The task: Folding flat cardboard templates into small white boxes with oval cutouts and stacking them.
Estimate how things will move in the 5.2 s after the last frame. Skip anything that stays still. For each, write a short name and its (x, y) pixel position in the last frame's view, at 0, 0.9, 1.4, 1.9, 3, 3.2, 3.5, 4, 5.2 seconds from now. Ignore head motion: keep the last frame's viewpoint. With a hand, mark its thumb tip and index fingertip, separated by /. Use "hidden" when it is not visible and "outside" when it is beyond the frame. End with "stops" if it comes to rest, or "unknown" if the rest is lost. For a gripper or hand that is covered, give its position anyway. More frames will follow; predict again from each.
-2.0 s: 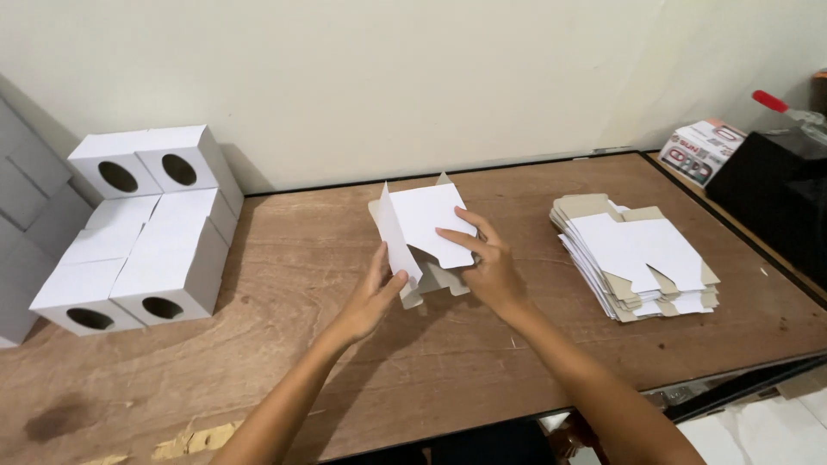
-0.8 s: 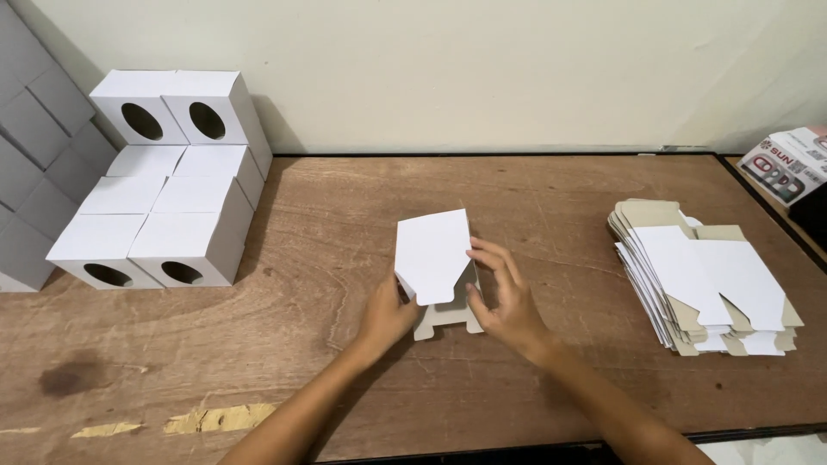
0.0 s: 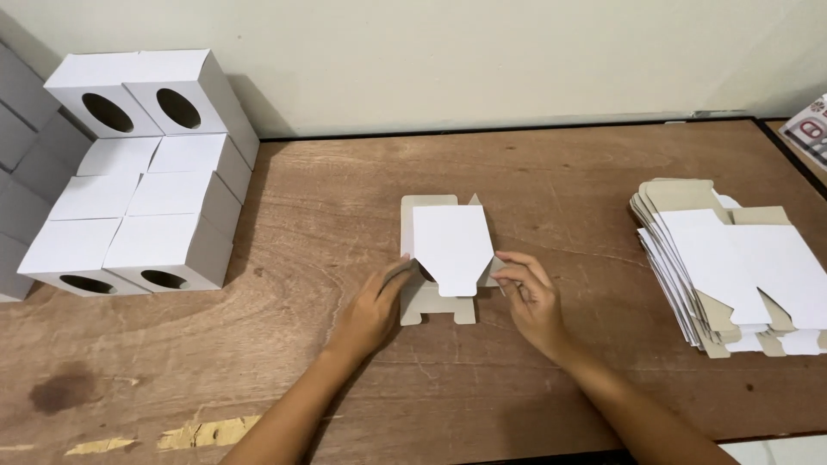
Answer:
white cardboard box with oval cutout: (447, 257) (436, 257) (444, 253) (444, 255) (441, 250) (452, 259) (455, 269) (454, 296) (445, 283)
left hand: (398, 288)/(417, 272) (404, 285)/(391, 267) (421, 314)/(438, 309) (398, 291)/(418, 283) (402, 285)/(419, 283) (423, 300)/(432, 298) (423, 302)/(370, 284) (441, 353)/(403, 248) (418, 304)/(418, 283)
right hand: (502, 275)/(493, 277) (487, 296)/(470, 282) (501, 284)/(486, 267) (489, 290)/(487, 265) (482, 301)/(483, 285) (484, 297)/(491, 286) (494, 303)/(489, 302) (485, 321)/(502, 322) (473, 305)/(480, 296)

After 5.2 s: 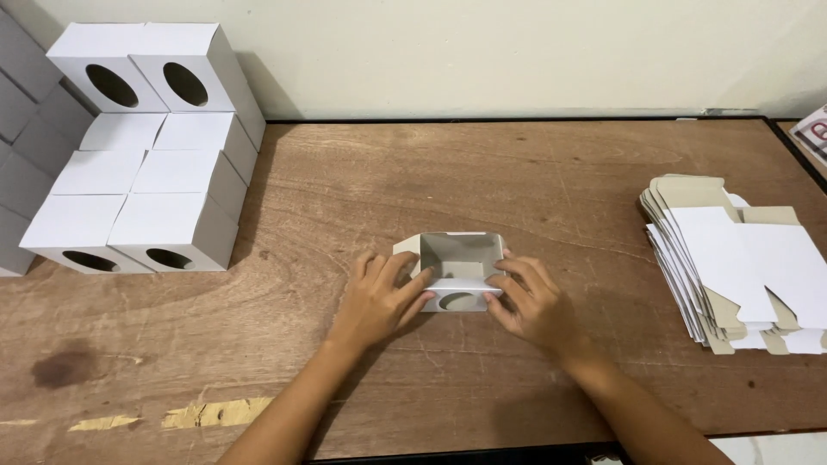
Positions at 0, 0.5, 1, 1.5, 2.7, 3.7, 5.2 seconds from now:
white cardboard box with oval cutout: (457, 271) (465, 288) (466, 292) (463, 287) stops
left hand: (430, 291)/(431, 271) (447, 312)/(448, 307) (455, 321)/(456, 310) (461, 321)/(450, 313) (465, 321)/(464, 317) (444, 309)/(426, 312) (456, 323)/(458, 320)
right hand: (485, 295)/(492, 286) (490, 315)/(492, 305) (488, 319)/(491, 310) (483, 320)/(478, 306) (467, 317)/(470, 318) (483, 309)/(495, 308) (472, 320)/(475, 314)

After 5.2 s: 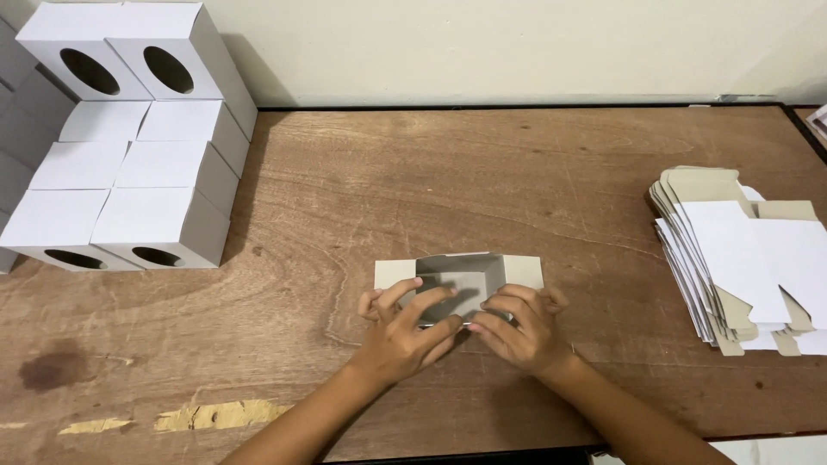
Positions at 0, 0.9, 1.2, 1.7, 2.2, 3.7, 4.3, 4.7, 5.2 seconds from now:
white cardboard box with oval cutout: (459, 288) (473, 312) (473, 305) (488, 317) (487, 324) (451, 298) (450, 284) (442, 275) (437, 270)
left hand: (454, 327)/(457, 324) (467, 381)/(461, 331) (468, 371)/(451, 306) (432, 377)/(435, 333) (449, 380)/(439, 330) (436, 344)/(426, 304) (445, 325)/(437, 316) (442, 313)/(432, 313) (446, 307)/(435, 305)
right hand: (471, 324)/(475, 318) (477, 337)/(470, 318) (478, 325)/(459, 299) (487, 312)/(518, 318) (493, 316)/(529, 334) (491, 315)/(510, 308) (520, 329)/(504, 304) (504, 306)/(488, 301) (500, 305)/(502, 271)

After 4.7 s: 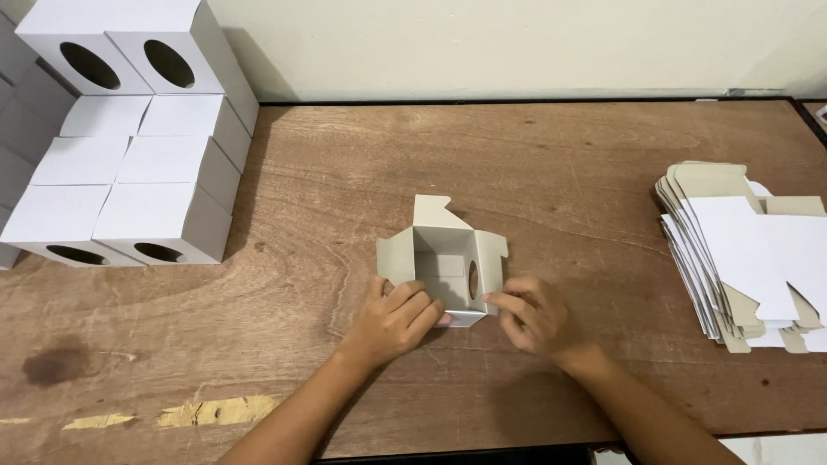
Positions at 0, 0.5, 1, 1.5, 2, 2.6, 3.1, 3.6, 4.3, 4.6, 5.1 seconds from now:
white cardboard box with oval cutout: (446, 271) (441, 266) (453, 266) (466, 262) (472, 270) (482, 277) (475, 274) (461, 281) (448, 283) (453, 285) (456, 271)
left hand: (446, 309)/(436, 310) (450, 304)/(439, 301) (450, 310)/(447, 319) (455, 308)/(445, 312) (461, 323)/(445, 309) (469, 331)/(449, 327) (472, 337)/(461, 336) (457, 340)/(428, 317) (441, 327)/(407, 330) (404, 312)/(429, 334) (457, 313)/(455, 280)
right hand: (508, 303)/(493, 298) (504, 302)/(506, 267) (477, 318)/(477, 312) (467, 314)/(473, 303) (467, 325)/(475, 316) (464, 332)/(469, 320) (467, 332)/(479, 328) (484, 318)/(481, 317) (504, 323)/(503, 325) (487, 333)/(514, 316) (521, 307)/(524, 301)

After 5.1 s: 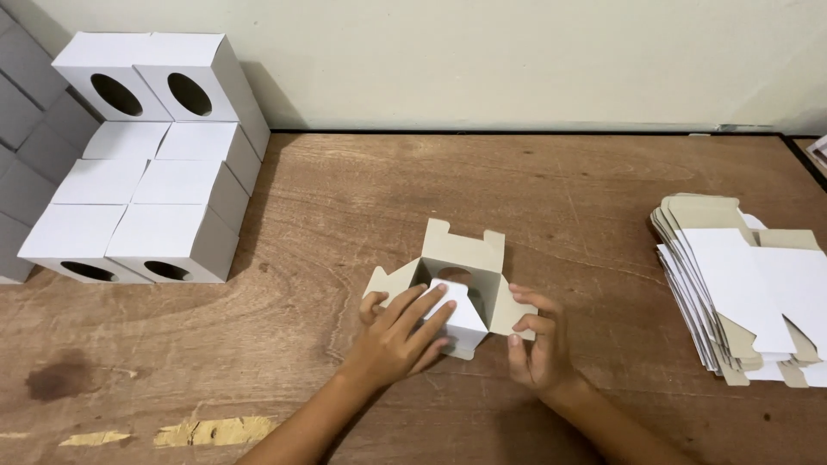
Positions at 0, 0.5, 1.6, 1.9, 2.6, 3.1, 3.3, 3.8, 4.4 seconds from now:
white cardboard box with oval cutout: (454, 294) (455, 294) (457, 296) (457, 295) (464, 306) stops
left hand: (454, 336)/(452, 303) (439, 321)/(443, 324) (449, 331)/(448, 329) (446, 333)/(451, 327) (454, 347)/(447, 337) (452, 346)/(433, 344) (459, 348)/(448, 343) (456, 346)/(462, 342) (454, 337)/(453, 345)
right hand: (517, 332)/(519, 326) (480, 336)/(475, 319) (478, 329)/(487, 328) (477, 333)/(477, 328) (476, 341)/(476, 340) (474, 348)/(478, 338) (478, 344)/(481, 344) (473, 340)/(473, 340) (470, 341)/(476, 340)

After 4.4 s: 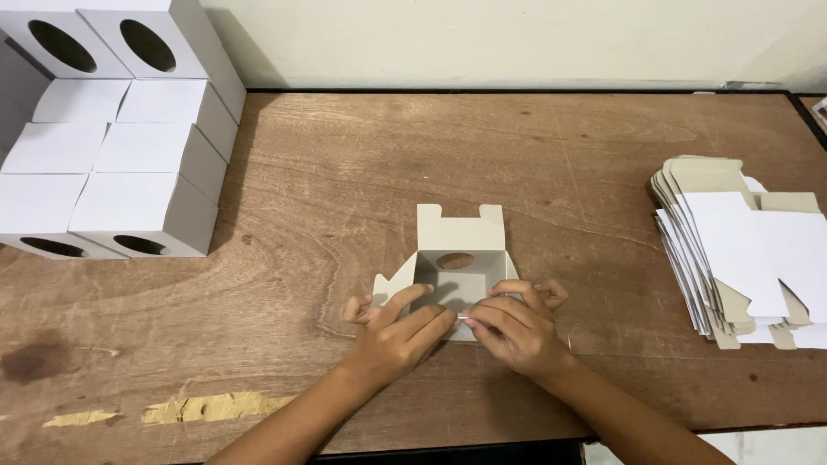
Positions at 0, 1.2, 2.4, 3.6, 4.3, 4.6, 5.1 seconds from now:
white cardboard box with oval cutout: (460, 282) (461, 276) (455, 275) (459, 278) (457, 271) (447, 270) (443, 266)
left hand: (448, 312)/(447, 320) (434, 305)/(419, 308) (435, 306)/(420, 311) (450, 314)/(455, 305) (422, 323)/(424, 285) (416, 332)/(427, 311) (437, 314)/(441, 300)
right hand: (465, 314)/(471, 313) (479, 311)/(490, 303) (477, 314)/(495, 311) (472, 310)/(476, 307) (490, 301)/(508, 269) (506, 278)/(510, 282) (477, 324)/(478, 300)

